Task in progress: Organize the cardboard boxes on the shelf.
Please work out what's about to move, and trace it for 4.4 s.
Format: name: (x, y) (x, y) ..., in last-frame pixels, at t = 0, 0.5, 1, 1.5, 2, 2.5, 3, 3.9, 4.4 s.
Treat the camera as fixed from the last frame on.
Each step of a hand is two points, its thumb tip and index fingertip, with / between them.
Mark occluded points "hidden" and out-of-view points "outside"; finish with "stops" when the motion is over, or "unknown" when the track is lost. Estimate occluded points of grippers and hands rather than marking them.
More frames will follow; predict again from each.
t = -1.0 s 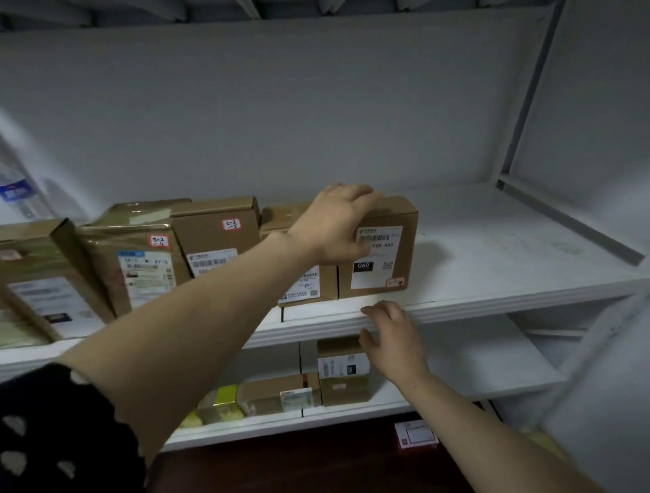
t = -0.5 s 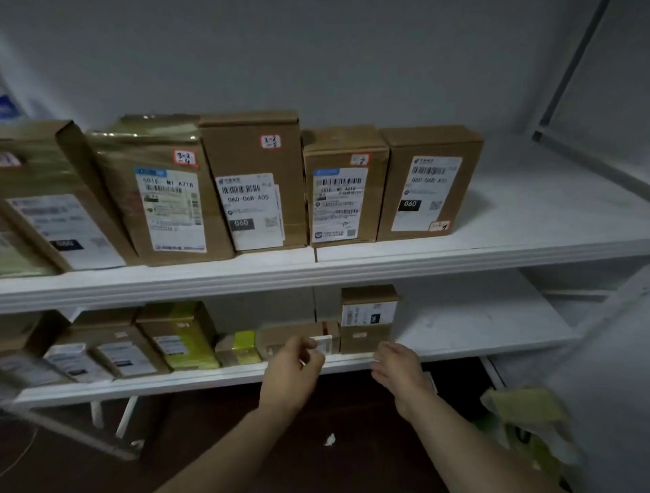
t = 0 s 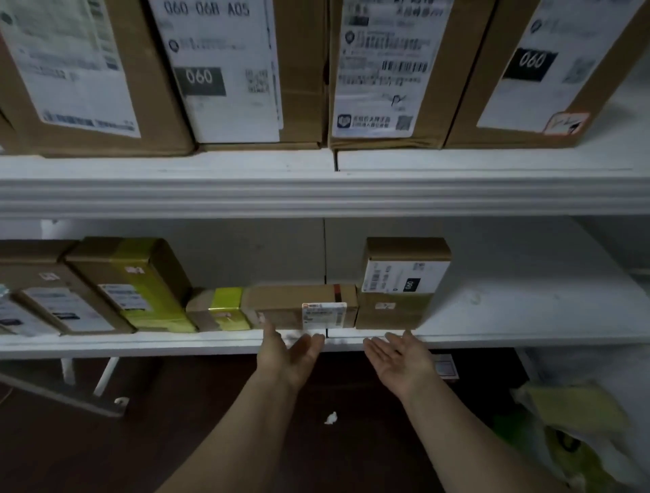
left hand: (275, 312)/(287, 331) (275, 307)/(287, 323) (276, 308)/(287, 325) (173, 371)/(165, 350) (101, 340)/(68, 335) (111, 327)/(71, 324) (119, 326)/(78, 324) outside outside
right hand: (397, 329)/(379, 337) (392, 319)/(376, 330) (391, 324)/(377, 334) (210, 364)/(211, 348) (147, 350)/(155, 334) (137, 344)/(150, 330) (133, 342)/(154, 324) outside/(11, 349) (8, 345)/(21, 334)

